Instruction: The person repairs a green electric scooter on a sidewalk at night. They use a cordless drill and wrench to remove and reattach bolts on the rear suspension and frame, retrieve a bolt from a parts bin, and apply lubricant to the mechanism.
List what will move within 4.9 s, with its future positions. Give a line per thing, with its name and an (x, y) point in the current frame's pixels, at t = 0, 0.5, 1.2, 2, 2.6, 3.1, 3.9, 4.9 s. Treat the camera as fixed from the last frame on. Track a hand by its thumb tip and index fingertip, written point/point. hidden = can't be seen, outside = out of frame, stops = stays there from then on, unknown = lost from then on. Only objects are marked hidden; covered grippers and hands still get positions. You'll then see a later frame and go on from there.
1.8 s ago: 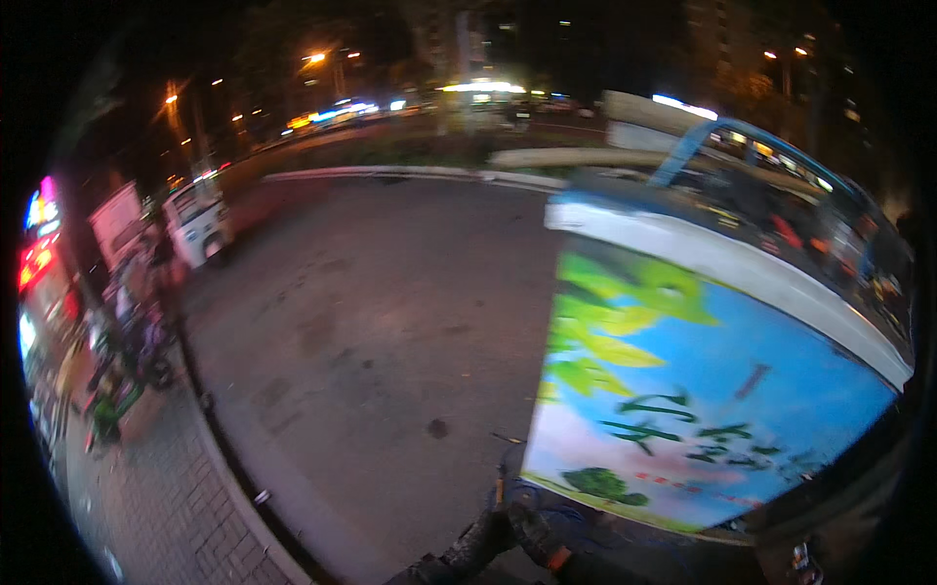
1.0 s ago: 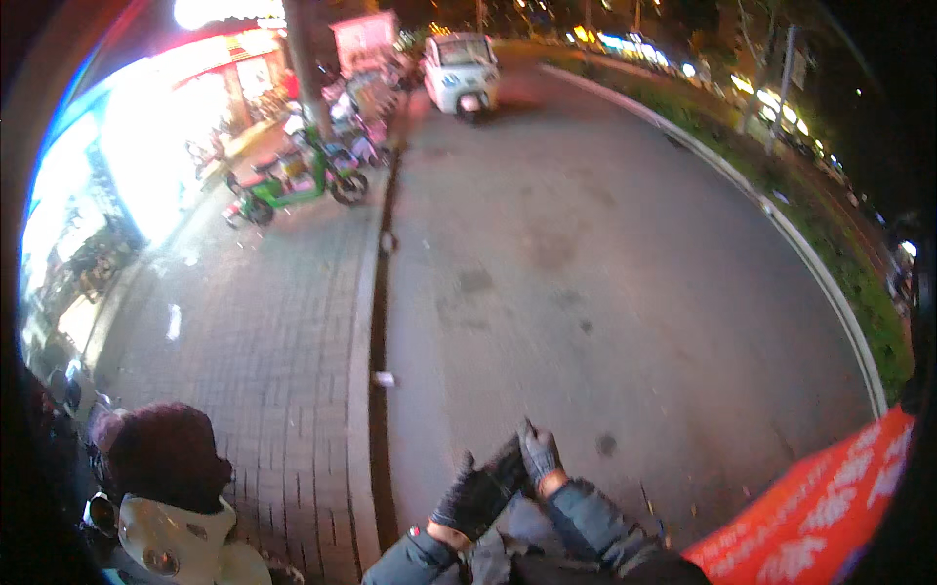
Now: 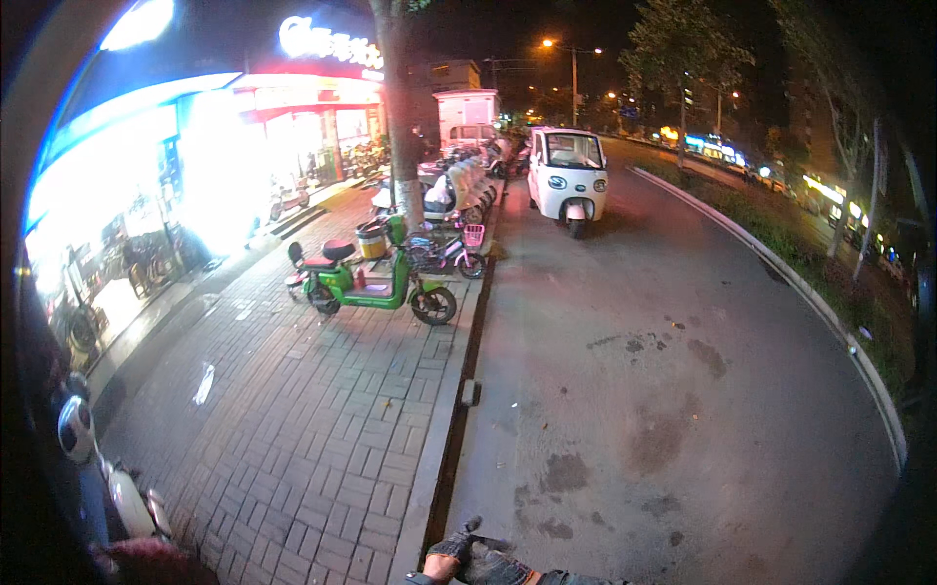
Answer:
pair of dark gray work gloves: (468, 553) (467, 398) (494, 275) (470, 237) (424, 211) (423, 222) (423, 222) hidden
left hand: (454, 537)/(468, 538) (440, 389)/(454, 391) (487, 269)/(500, 273) (459, 248)/(458, 252) (434, 236)/(434, 239) (434, 225)/(431, 228) (391, 217)/(394, 218) (419, 217)/(422, 219)
right hand: (462, 561)/(452, 563) (498, 389)/(494, 390) (495, 282)/(493, 277) (474, 236)/(474, 237) (434, 210)/(433, 209) (440, 244)/(441, 245) (405, 243)/(406, 245) (371, 278)/(368, 283)

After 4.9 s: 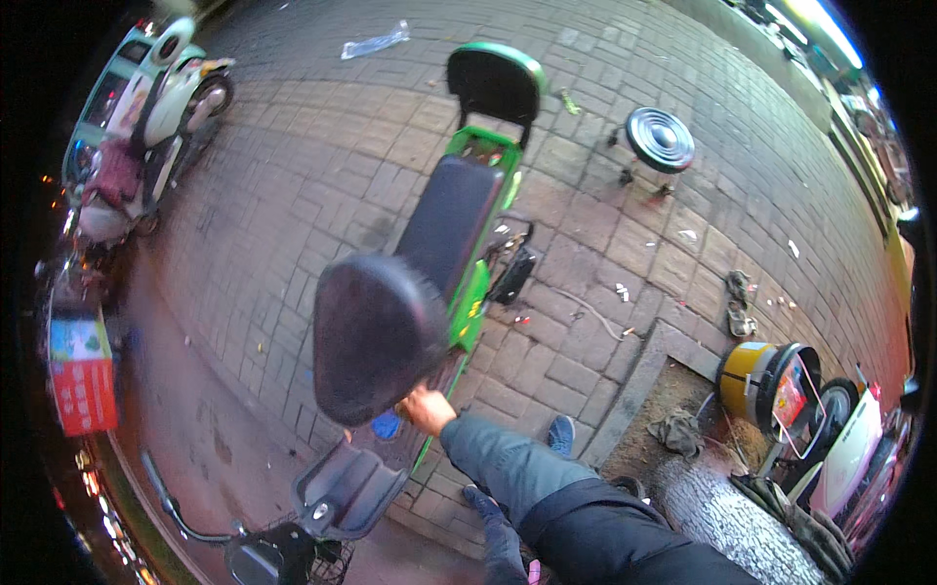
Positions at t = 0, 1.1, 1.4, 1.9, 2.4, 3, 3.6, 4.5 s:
red spray can: (404, 407) (810, 242) (829, 207) (843, 194) (839, 104) (807, 37) (786, 38) (791, 42)
left hand: outside (584, 125)/(581, 122) (737, 66)/(733, 63) (706, 109)/(691, 108) (771, 36)/(766, 34) (750, 33)/(746, 33) (769, 28)/(764, 28) (794, 49)/(791, 52)
right hand: (412, 414)/(402, 398) (796, 259)/(810, 268) (818, 216)/(828, 233) (836, 196)/(846, 216) (835, 109)/(843, 121) (805, 42)/(812, 50) (783, 42)/(788, 46) (781, 47)/(781, 52)

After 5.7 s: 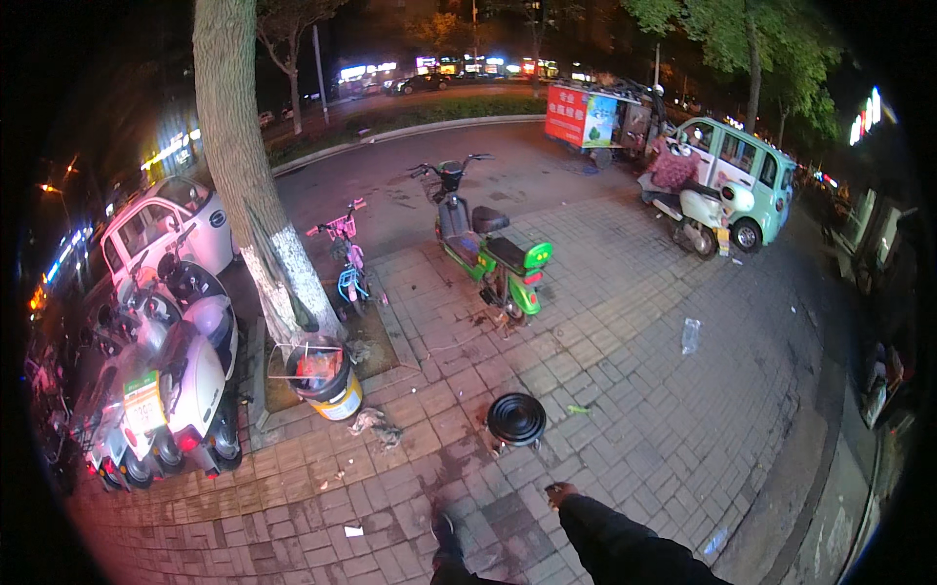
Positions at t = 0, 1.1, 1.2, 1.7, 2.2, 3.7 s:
green electric scooter: (480, 256) (480, 256) (480, 256) (480, 256) (473, 253) (441, 228)
left hand: outside (368, 327)/(362, 329) (374, 291)/(369, 291) (423, 181)/(413, 170) (419, 186)/(413, 175) (393, 179)/(388, 173)
right hand: (545, 490)/(542, 491) (477, 295)/(478, 301) (481, 279)/(483, 285) (503, 279)/(507, 288) (514, 263)/(522, 273) (463, 218)/(469, 234)

